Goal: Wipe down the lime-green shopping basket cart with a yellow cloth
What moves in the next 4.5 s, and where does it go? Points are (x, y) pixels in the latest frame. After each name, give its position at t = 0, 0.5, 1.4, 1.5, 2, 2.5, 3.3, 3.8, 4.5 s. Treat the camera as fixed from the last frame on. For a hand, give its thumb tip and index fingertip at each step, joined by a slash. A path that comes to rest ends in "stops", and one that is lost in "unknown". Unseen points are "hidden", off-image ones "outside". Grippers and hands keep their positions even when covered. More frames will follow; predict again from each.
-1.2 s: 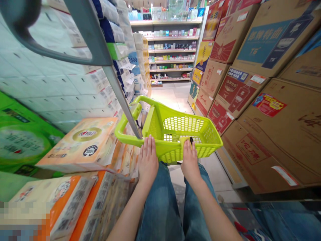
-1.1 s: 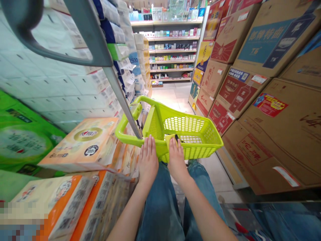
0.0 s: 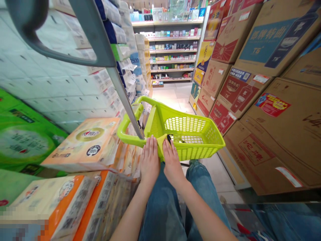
yellow cloth: (163, 141) (189, 143) (190, 144) (179, 141) (179, 142) (164, 139) (176, 140) (178, 141) (162, 140)
right hand: (170, 161)/(163, 140) (192, 162)/(188, 141) (192, 162)/(189, 141) (180, 160)/(176, 140) (186, 162)/(180, 141) (169, 160)/(165, 139) (177, 160)/(173, 139) (184, 160)/(177, 140) (168, 159)/(161, 139)

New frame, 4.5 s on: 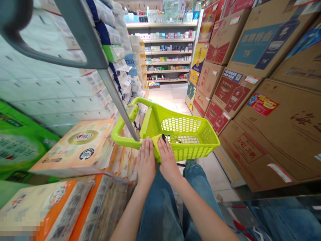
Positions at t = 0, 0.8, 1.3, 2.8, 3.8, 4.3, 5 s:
yellow cloth: (158, 141) (156, 139) (187, 142) (168, 141) (174, 141) (164, 141) (185, 143)
right hand: (164, 160)/(157, 140) (161, 160)/(154, 140) (191, 161)/(186, 141) (174, 160)/(167, 141) (181, 161)/(174, 141) (168, 160)/(164, 140) (186, 161)/(184, 141)

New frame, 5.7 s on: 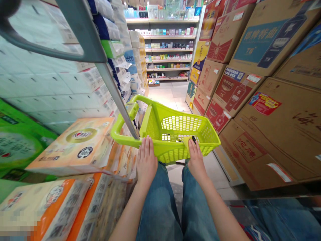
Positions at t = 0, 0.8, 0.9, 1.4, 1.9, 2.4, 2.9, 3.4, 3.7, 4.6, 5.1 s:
yellow cloth: (189, 141) (181, 142) (189, 142) (157, 140) (186, 142) (173, 140) (161, 140) (187, 142) (163, 139) (156, 140) (190, 143)
right hand: (193, 159)/(188, 140) (187, 159)/(182, 141) (192, 159)/(188, 141) (163, 158)/(156, 139) (187, 160)/(184, 139) (180, 159)/(174, 140) (165, 158)/(161, 139) (191, 159)/(186, 141) (168, 158)/(164, 139) (163, 159)/(157, 139) (195, 160)/(190, 141)

